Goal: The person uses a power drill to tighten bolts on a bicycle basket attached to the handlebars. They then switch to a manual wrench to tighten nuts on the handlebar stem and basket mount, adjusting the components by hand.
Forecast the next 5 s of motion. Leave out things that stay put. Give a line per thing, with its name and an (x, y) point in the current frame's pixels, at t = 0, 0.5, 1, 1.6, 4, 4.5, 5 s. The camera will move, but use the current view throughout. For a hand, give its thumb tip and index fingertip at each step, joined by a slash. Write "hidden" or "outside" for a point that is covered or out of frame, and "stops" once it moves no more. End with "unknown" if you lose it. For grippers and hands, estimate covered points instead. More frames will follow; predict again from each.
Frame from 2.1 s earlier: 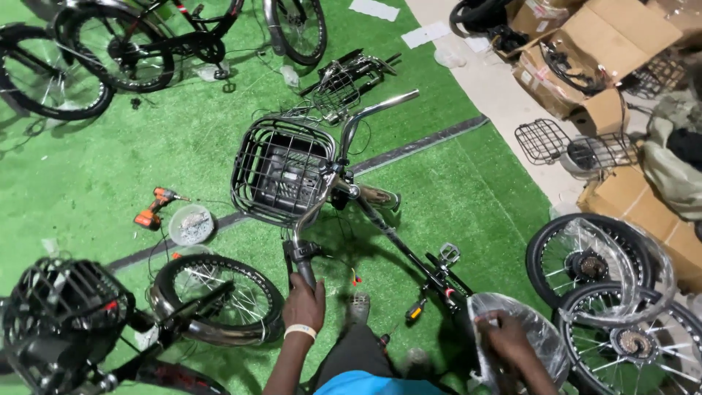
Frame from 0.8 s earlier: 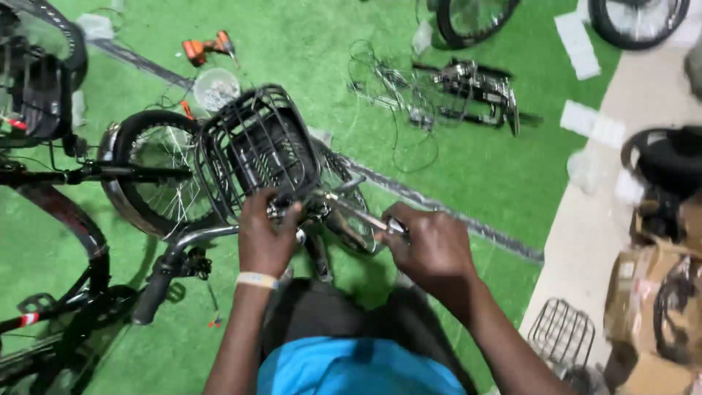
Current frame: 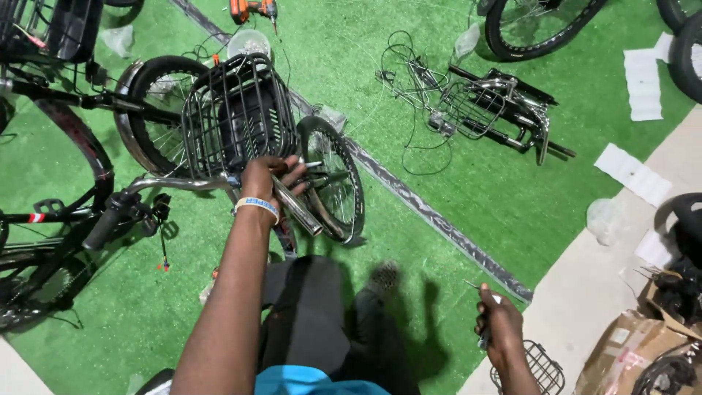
black bicycle with front basket: (258, 197) (263, 198) (259, 169) (254, 183) hidden hidden hidden
folding hex key set: (487, 318) (441, 243) (384, 106) (277, 49) hidden hidden hidden
clear bubble wrap bag: (330, 118) (330, 118) (330, 118) hidden (328, 136) (321, 125) (333, 62)
left hand: (278, 166)/(283, 157) (272, 170)/(281, 161) (270, 159)/(238, 172) (286, 153)/(235, 139) unknown
right hand: (483, 285)/(480, 290) (436, 220)/(428, 226) (360, 106)/(381, 88) (259, 47)/(258, 46) (343, 135)/(343, 132) (332, 131)/(338, 132) (357, 70)/(357, 67)

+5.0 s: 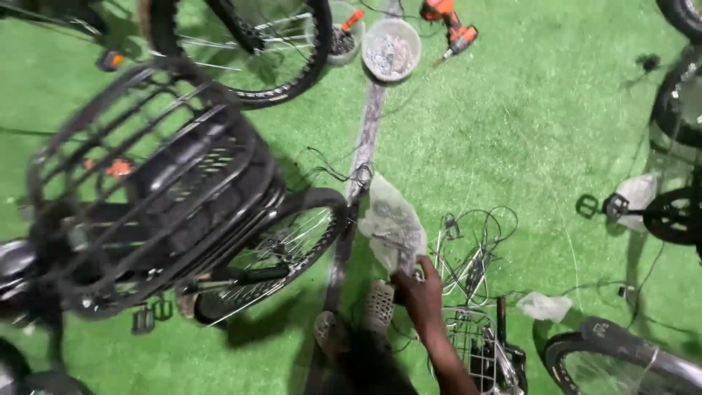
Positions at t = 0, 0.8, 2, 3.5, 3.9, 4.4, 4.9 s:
clear bubble wrap bag: (393, 225) outside outside stops

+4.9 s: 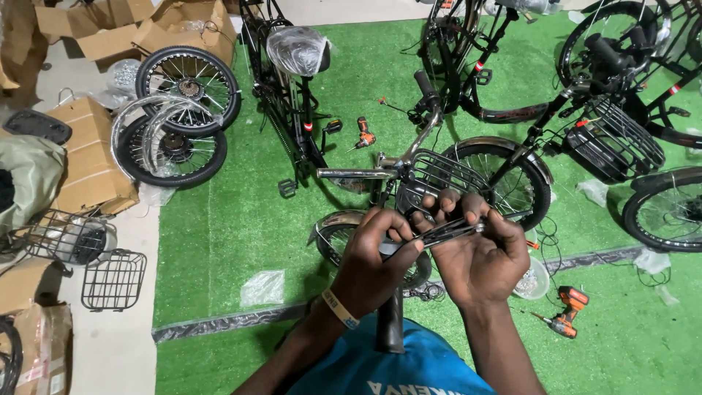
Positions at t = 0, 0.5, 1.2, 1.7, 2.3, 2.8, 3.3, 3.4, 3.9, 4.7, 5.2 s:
folding hex key set: (450, 232) (447, 235) (441, 235) (446, 234) (415, 251) (417, 253) (466, 254) (467, 257) (476, 270) (449, 269) (449, 276)
black throttle grip with display and cable: (391, 287) (393, 288) (394, 285) (389, 278) (391, 277) (393, 277) (395, 289) (391, 284) (395, 281) (383, 230) (397, 221)
left hand: (417, 245)/(408, 239) (423, 250)/(419, 241) (425, 254)/(417, 248) (411, 240)/(405, 239) (402, 231)/(397, 243) (400, 231)/(402, 236) (408, 285)/(396, 239) (408, 283)/(398, 239) (405, 278)/(407, 241) (401, 217)/(409, 167) (411, 227)/(426, 174)
right hand: (496, 217)/(476, 225) (490, 215)/(472, 230) (474, 194)/(449, 217) (464, 211)/(462, 200) (413, 261)/(410, 240) (415, 260)/(410, 243) (490, 220)/(471, 213) (498, 221)/(472, 212) (508, 232)/(488, 231) (449, 239)/(440, 267) (451, 229)/(452, 254)

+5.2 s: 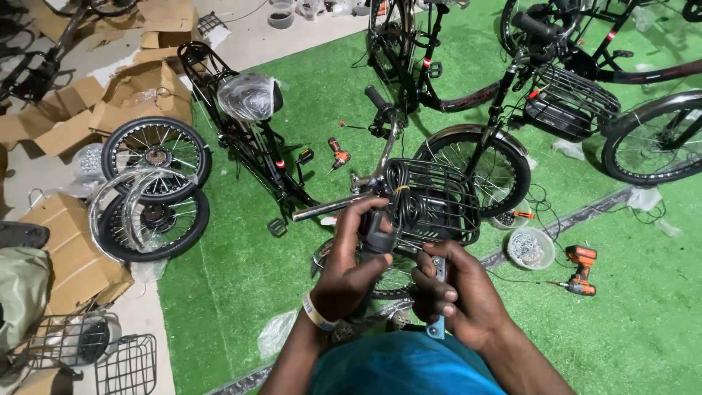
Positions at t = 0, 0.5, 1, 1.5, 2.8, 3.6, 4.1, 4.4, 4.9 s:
folding hex key set: (438, 296) (443, 299) (440, 287) (432, 277) (419, 291) (414, 279) (414, 283) (429, 287) (449, 295)
black throttle grip with display and cable: (371, 258) (383, 263) (380, 264) (366, 266) (359, 285) (350, 286) (352, 294) (365, 298) (384, 309)
left hand: (386, 260)/(386, 204) (400, 267)/(401, 222) (391, 276)/(393, 222) (382, 276)/(372, 230) (378, 287)/(357, 244) (362, 280)/(341, 248) (367, 292)/(343, 256) (380, 297)/(357, 259) (399, 305)/(374, 270)
right hand: (427, 248)/(434, 274) (430, 258)/(437, 287) (414, 292)/(413, 273) (414, 285)/(418, 261) (414, 292)/(418, 298) (396, 286)/(403, 261) (420, 285)/(405, 268) (442, 290)/(420, 276) (455, 295)/(436, 286)

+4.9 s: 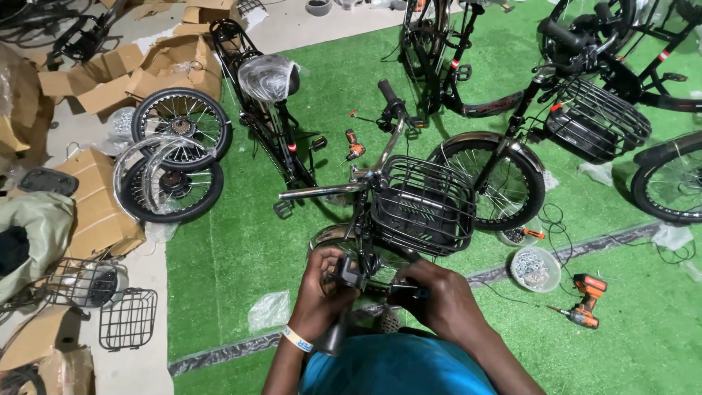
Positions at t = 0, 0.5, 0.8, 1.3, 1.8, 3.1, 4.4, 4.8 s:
folding hex key set: (408, 291) (420, 289) (423, 289) (419, 289) (415, 284) (309, 236) (309, 244) (309, 243)
black throttle grip with display and cable: (343, 294) (355, 293) (356, 290) (351, 289) (349, 288) (233, 207) (256, 200) (280, 190)
left hand: (358, 293)/(341, 256) (369, 291)/(353, 254) (371, 289)/(358, 251) (366, 288)/(353, 250) (363, 287)/(350, 250) (245, 212)/(257, 183) (265, 197)/(288, 184) (290, 196)/(314, 174)
right hand: (415, 292)/(395, 280) (408, 295)/(406, 278) (413, 292)/(409, 275) (406, 293)/(403, 277) (403, 297)/(403, 273) (290, 228)/(307, 231) (291, 237)/(306, 242) (292, 236)/(307, 242)

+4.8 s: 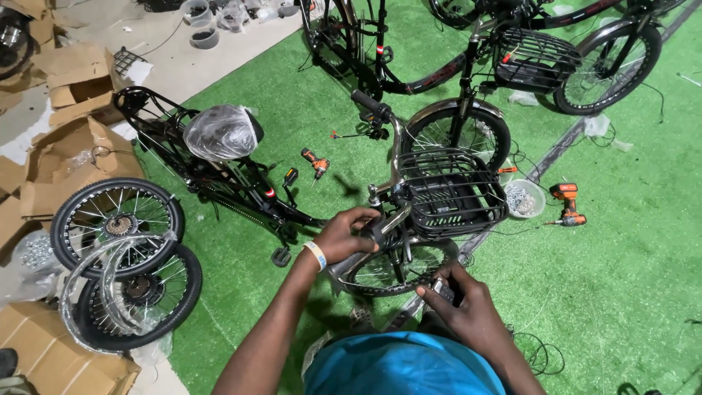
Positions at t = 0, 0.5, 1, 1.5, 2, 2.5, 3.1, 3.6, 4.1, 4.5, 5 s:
folding hex key set: (443, 290) (451, 276) (445, 241) (434, 241) (434, 246) (427, 275) (432, 270) (434, 258) (432, 253) (431, 265) (434, 268)
black throttle grip with display and cable: (356, 249) (386, 224) (399, 221) stops
left hand: (375, 250)/(381, 215) (402, 227)/(391, 213) (406, 225)/(391, 234) (405, 227)/(386, 228) (402, 224)/(385, 230) (393, 230)/(380, 211) (391, 234)/(379, 211) (392, 228)/(379, 211) stops
right hand: (420, 291)/(437, 289) (441, 257)/(439, 268) (435, 238)/(433, 245) (427, 241)/(425, 249) (423, 242)/(422, 249) (418, 241)/(417, 248) (415, 237)/(415, 246) (425, 256)/(420, 254) (423, 256)/(423, 247) (424, 242)/(418, 253) (422, 251)/(413, 258)

